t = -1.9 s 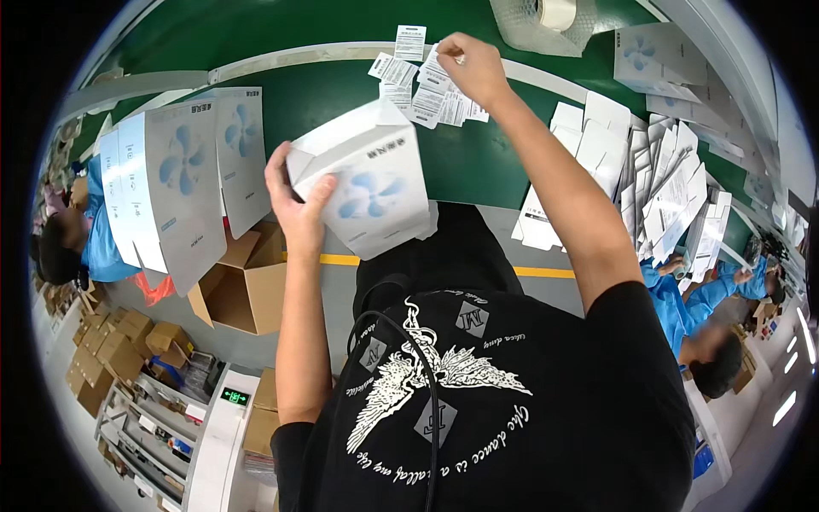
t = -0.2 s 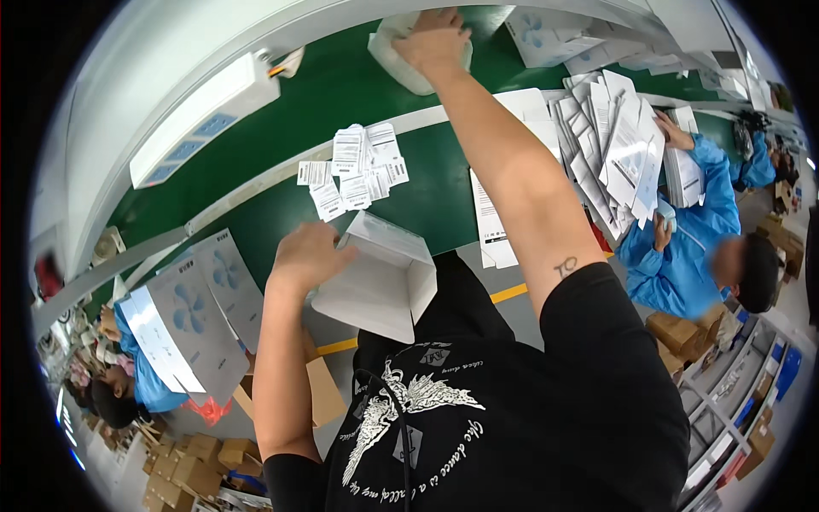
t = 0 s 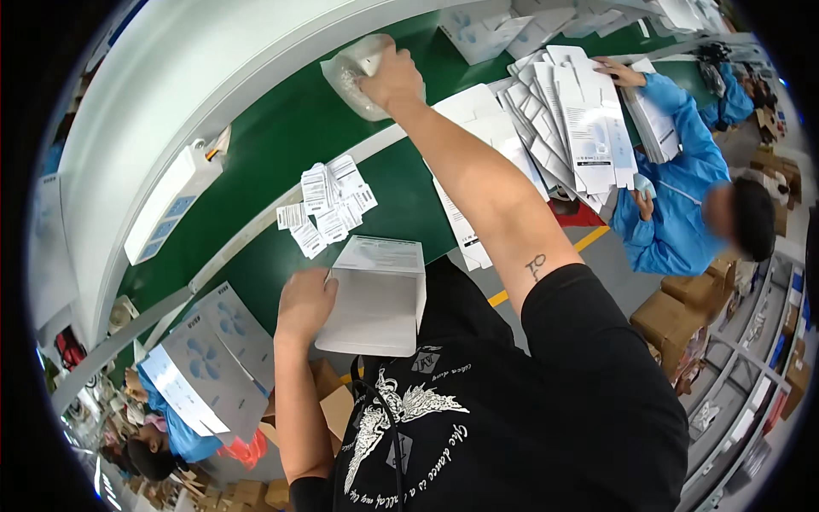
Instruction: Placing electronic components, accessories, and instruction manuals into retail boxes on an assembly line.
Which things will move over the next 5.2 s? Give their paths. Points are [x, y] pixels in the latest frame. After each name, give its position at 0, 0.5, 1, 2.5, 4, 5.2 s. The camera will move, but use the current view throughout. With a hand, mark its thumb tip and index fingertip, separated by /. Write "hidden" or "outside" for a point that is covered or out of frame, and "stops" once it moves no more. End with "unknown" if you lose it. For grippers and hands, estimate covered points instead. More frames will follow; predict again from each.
white fan retail box: [374, 296] [410, 306] [397, 304] hidden hidden hidden
bubble-wrapped white fan: [362, 78] [409, 262] [404, 271] hidden hidden hidden
white fan retail box: [592, 122] [592, 122] [592, 122] [591, 154] [299, 292] [357, 290]
left hand: [335, 280]/[325, 284] [368, 239]/[369, 231] [373, 251]/[374, 250] [356, 327]/[350, 318] [290, 304]/[254, 289] [361, 326]/[326, 306]
right hand: [359, 82]/[392, 44] [465, 293]/[478, 226] [443, 298]/[401, 272] [540, 202]/[561, 166] [329, 259]/[332, 245] [365, 258]/[359, 238]

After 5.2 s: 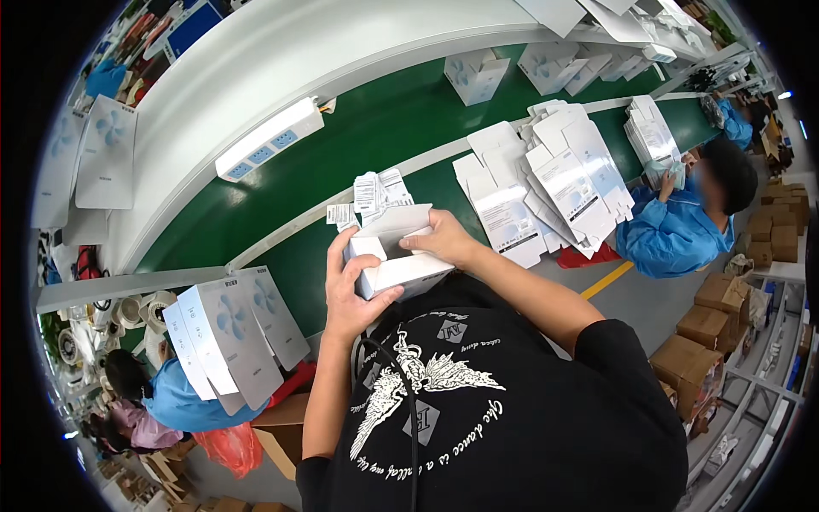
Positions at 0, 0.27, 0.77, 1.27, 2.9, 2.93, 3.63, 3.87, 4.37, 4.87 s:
white fan retail box: [398, 259] [413, 264] [432, 263] [261, 240] [121, 163] stops
white fan retail box: [502, 202] [502, 202] [502, 202] [499, 202] [490, 202] [481, 200] [432, 240] [441, 227] [441, 251] [437, 281]
left hand: [398, 287]/[371, 263] [415, 274]/[388, 248] [432, 291]/[393, 244] [305, 302]/[205, 284] [459, 227]/[444, 211] [454, 223]/[435, 210] [434, 258]/[391, 179] [447, 253]/[402, 184] [439, 264]/[420, 230] [444, 278]/[425, 254]
right hand: [406, 237]/[401, 224] [429, 243]/[423, 233] [454, 238]/[457, 230] [508, 231]/[509, 233] [521, 203]/[538, 180] [514, 196]/[531, 174] [423, 188]/[416, 211] [427, 206]/[453, 222] [488, 213]/[480, 204] [467, 242]/[460, 234]

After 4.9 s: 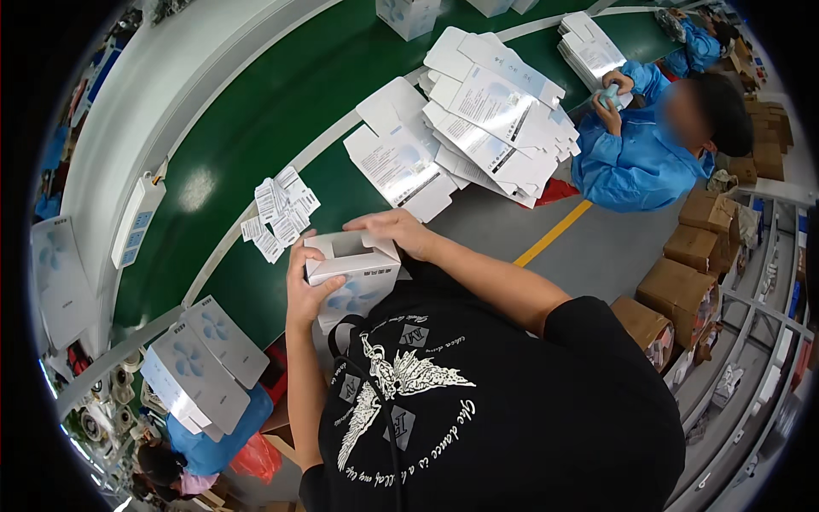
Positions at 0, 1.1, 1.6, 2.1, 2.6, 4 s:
white fan retail box: [353, 274] [94, 286] [68, 231] stops
white fan retail box: [399, 154] [399, 154] [412, 169] [305, 280] [251, 288] [267, 297]
right hand: [363, 233]/[360, 223] [446, 223]/[447, 223] [438, 222]/[423, 206] [382, 237]/[377, 219] [316, 238]/[313, 219] [318, 233]/[318, 212]

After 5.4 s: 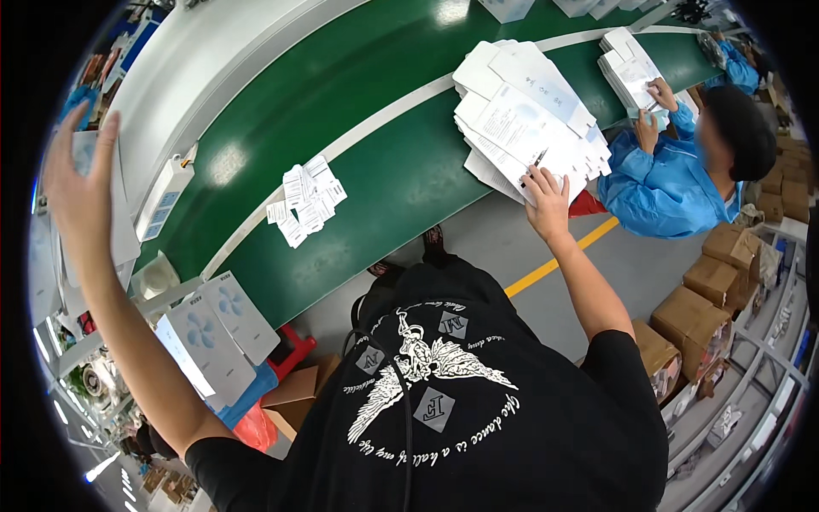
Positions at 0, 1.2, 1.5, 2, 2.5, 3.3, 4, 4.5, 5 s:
white fan retail box: [527, 124] [258, 270] [259, 276] [251, 309] [263, 307] [387, 229] [216, 219] [106, 194] [106, 179]
right hand: [526, 207]/[527, 174] [353, 189]/[352, 150] [327, 212]/[334, 191] [268, 270]/[303, 264] [306, 208]/[301, 198] [386, 197]/[394, 176] [445, 145]/[443, 150] [515, 163]/[528, 135] [521, 164]/[521, 138]

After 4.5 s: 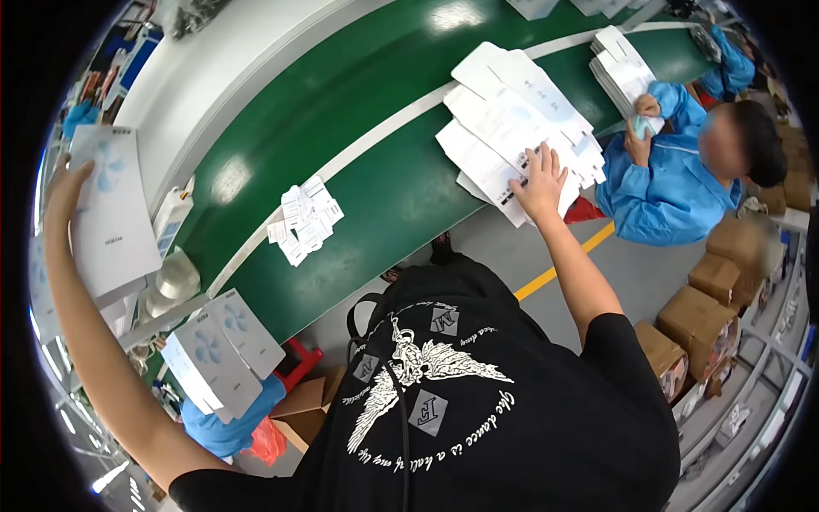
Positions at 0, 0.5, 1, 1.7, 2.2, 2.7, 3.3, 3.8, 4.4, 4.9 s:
white fan retail box: [525, 122] [525, 125] [373, 195] [326, 260] [343, 262] [360, 267] [386, 275] [387, 264] [407, 250] [410, 260]
left hand: [84, 162]/[69, 157] [114, 126]/[104, 100] [370, 198]/[360, 182] [299, 261]/[269, 250] [336, 298]/[282, 249] [336, 294]/[310, 260] [362, 282]/[330, 257] [364, 269]/[331, 244] [395, 265]/[346, 228] [399, 294]/[352, 254]
right hand: [517, 180]/[529, 151] [523, 180]/[523, 153] [421, 216]/[402, 205] [328, 229]/[340, 224] [308, 260]/[328, 257] [358, 222]/[354, 227] [370, 251]/[365, 238] [384, 224]/[371, 205] [388, 232]/[394, 222] [391, 245]/[390, 229]

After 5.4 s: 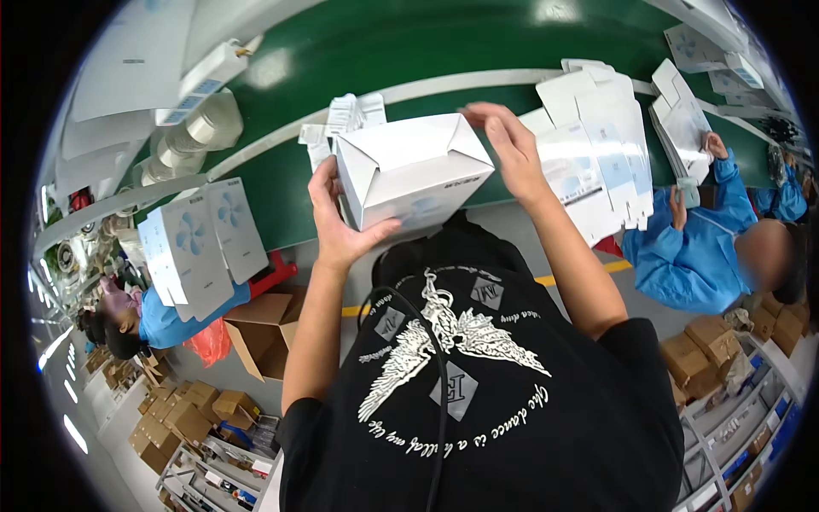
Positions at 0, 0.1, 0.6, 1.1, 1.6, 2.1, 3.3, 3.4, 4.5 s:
white fan retail box: [412, 177] [404, 162] [207, 24] outside outside hidden hidden hidden hidden
white fan retail box: [585, 156] [585, 156] [585, 156] [592, 163] [499, 133] [382, 157] [361, 188] [364, 184] [391, 174]
left hand: [407, 235]/[338, 164] [388, 220]/[306, 148] unknown
right hand: [488, 119]/[470, 112] [508, 128]/[495, 122] [542, 188]/[542, 186] [545, 202]/[562, 172] [534, 144]/[532, 122] [420, 139]/[445, 101] [383, 171]/[379, 152] [392, 163]/[387, 142] [437, 129]/[439, 112]

